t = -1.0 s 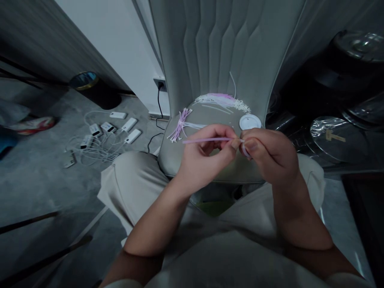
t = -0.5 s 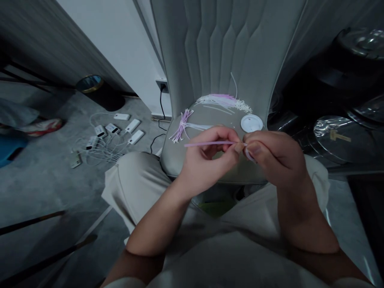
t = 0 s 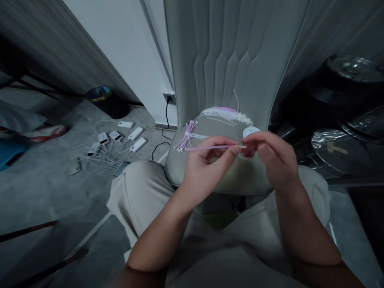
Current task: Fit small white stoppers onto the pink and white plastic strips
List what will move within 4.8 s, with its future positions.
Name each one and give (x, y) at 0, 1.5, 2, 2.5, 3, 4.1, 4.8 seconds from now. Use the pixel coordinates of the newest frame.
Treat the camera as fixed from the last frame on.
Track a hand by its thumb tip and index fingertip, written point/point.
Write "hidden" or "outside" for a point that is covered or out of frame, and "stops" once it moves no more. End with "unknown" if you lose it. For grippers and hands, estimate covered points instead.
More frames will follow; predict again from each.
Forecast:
pink plastic strip with white tail: (215, 147) (170, 109) (173, 110) (173, 110) (178, 113) (221, 124) (253, 126)
pink plastic strip: hidden hidden hidden (233, 106) (263, 115) (314, 125) (332, 121)
left hand: (241, 146)/(238, 147) (180, 104)/(185, 111) (184, 107)/(186, 113) (183, 107)/(186, 111) (187, 111)/(189, 113) (228, 128)/(225, 127) (256, 133)/(253, 133)
right hand: (255, 141)/(244, 142) (229, 109)/(233, 106) (228, 110)/(231, 106) (231, 104)/(234, 101) (262, 118)/(260, 112) (305, 128)/(312, 122) (321, 124)/(328, 119)

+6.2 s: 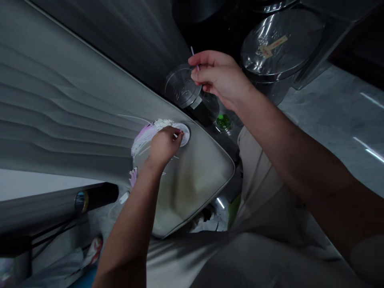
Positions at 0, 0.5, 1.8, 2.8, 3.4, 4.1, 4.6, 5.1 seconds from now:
pink plastic strip with white tail: (178, 134) (180, 135) (170, 133) (175, 128) (186, 125) (45, 274) outside hidden
pink plastic strip: (196, 61) (197, 61) (198, 61) (197, 61) (194, 66) (132, 144) hidden hidden
left hand: (182, 134)/(182, 135) (183, 135)/(183, 135) (177, 132)/(176, 134) (179, 132)/(179, 132) (181, 132)/(180, 133) (63, 254)/(74, 240) unknown
right hand: (194, 77)/(190, 64) (194, 76)/(191, 64) (197, 77)/(191, 63) (194, 77)/(190, 65) (189, 80)/(185, 69) (150, 152)/(122, 145) unknown

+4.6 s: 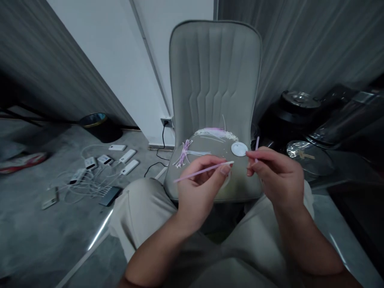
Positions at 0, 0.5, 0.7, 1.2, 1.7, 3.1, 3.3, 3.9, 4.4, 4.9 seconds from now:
pink plastic strip with white tail: (203, 170) (198, 168) (201, 162) (219, 162) (221, 159) (212, 159) stops
pink plastic strip: (257, 149) (253, 148) (263, 155) (270, 143) (258, 145) (264, 152) (263, 155) (263, 159) (264, 162) (265, 163)
left hand: (229, 163)/(223, 162) (223, 162)/(220, 160) (223, 158)/(221, 155) (238, 163)/(240, 160) (238, 161)/(239, 157) (230, 155)/(229, 154) (228, 155)/(228, 154) (231, 157)/(232, 155) stops
right hand: (249, 161)/(248, 152) (252, 156)/(252, 143) (262, 152)/(265, 139) (263, 141)/(252, 142) (243, 149)/(232, 152) (243, 150)/(240, 152) (238, 152)/(238, 151) (239, 153)/(236, 153) (242, 156)/(236, 154) (241, 158)/(236, 155)

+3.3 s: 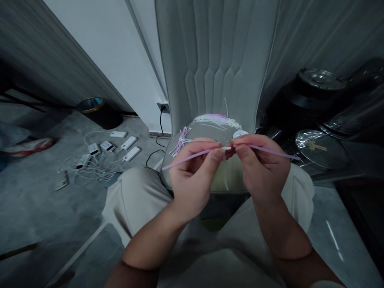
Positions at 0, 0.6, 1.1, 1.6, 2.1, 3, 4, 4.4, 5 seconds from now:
pink plastic strip with white tail: (196, 155) (196, 156) (195, 157) (196, 156) (196, 158) (195, 158) (194, 159) (194, 161) (191, 166)
pink plastic strip: (269, 151) (268, 157) (268, 161) (270, 163) (271, 165) (271, 165) (270, 170) (273, 172) (274, 177)
left hand: (219, 150)/(219, 149) (223, 152)/(225, 150) (224, 154)/(225, 151) (225, 153)/(226, 153) (226, 155)/(227, 153) (224, 159)/(227, 155) (228, 160)/(228, 157) (229, 160)/(229, 159) (230, 167)/(228, 161)
right hand: (235, 146)/(234, 144) (235, 147)/(230, 147) (238, 151)/(231, 149) (238, 153)/(230, 150) (238, 153)/(230, 151) (238, 154)/(230, 153) (237, 158)/(231, 155) (236, 160)/(233, 156) (236, 166)/(236, 159)

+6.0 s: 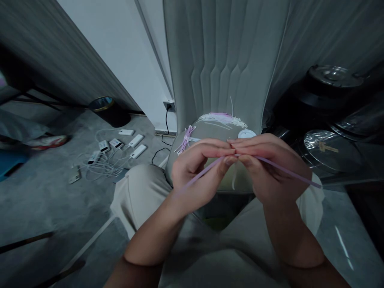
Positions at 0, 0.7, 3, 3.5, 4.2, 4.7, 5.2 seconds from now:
pink plastic strip with white tail: (204, 172) (198, 163) (199, 160) (199, 161) (202, 154) (189, 143) (203, 154)
pink plastic strip: (281, 168) (284, 159) hidden (282, 164) (276, 158) (259, 147) (242, 152)
left hand: (236, 162)/(235, 158) (231, 160)/(234, 156) (234, 161)/(236, 158) (232, 159)/(235, 156) (234, 154)/(235, 153) (221, 146)/(219, 144) (232, 155)/(235, 149)
right hand: (238, 155)/(236, 155) (240, 158)/(246, 154) unknown

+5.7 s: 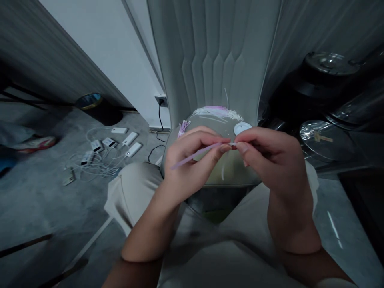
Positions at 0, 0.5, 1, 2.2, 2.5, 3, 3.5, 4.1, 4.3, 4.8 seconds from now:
pink plastic strip with white tail: (200, 153) (204, 160) (201, 154) (195, 155) (197, 153) (197, 152) (198, 135) stops
left hand: (232, 154)/(231, 146) (231, 157)/(230, 149) (232, 152)/(233, 145) (232, 160)/(237, 156) (232, 158)/(237, 154) (234, 158)/(237, 153) (230, 149)/(235, 147) (230, 148)/(229, 147) (230, 149)/(228, 149) (231, 150)/(235, 147)
right hand: (237, 145)/(232, 154) (234, 148)/(233, 160) (239, 145)/(241, 148) (242, 157)/(245, 166) (240, 156)/(244, 162) (238, 153)/(241, 157) (237, 153)/(241, 150) (239, 152)/(241, 154) (238, 153)/(240, 156) (238, 155)/(240, 159)

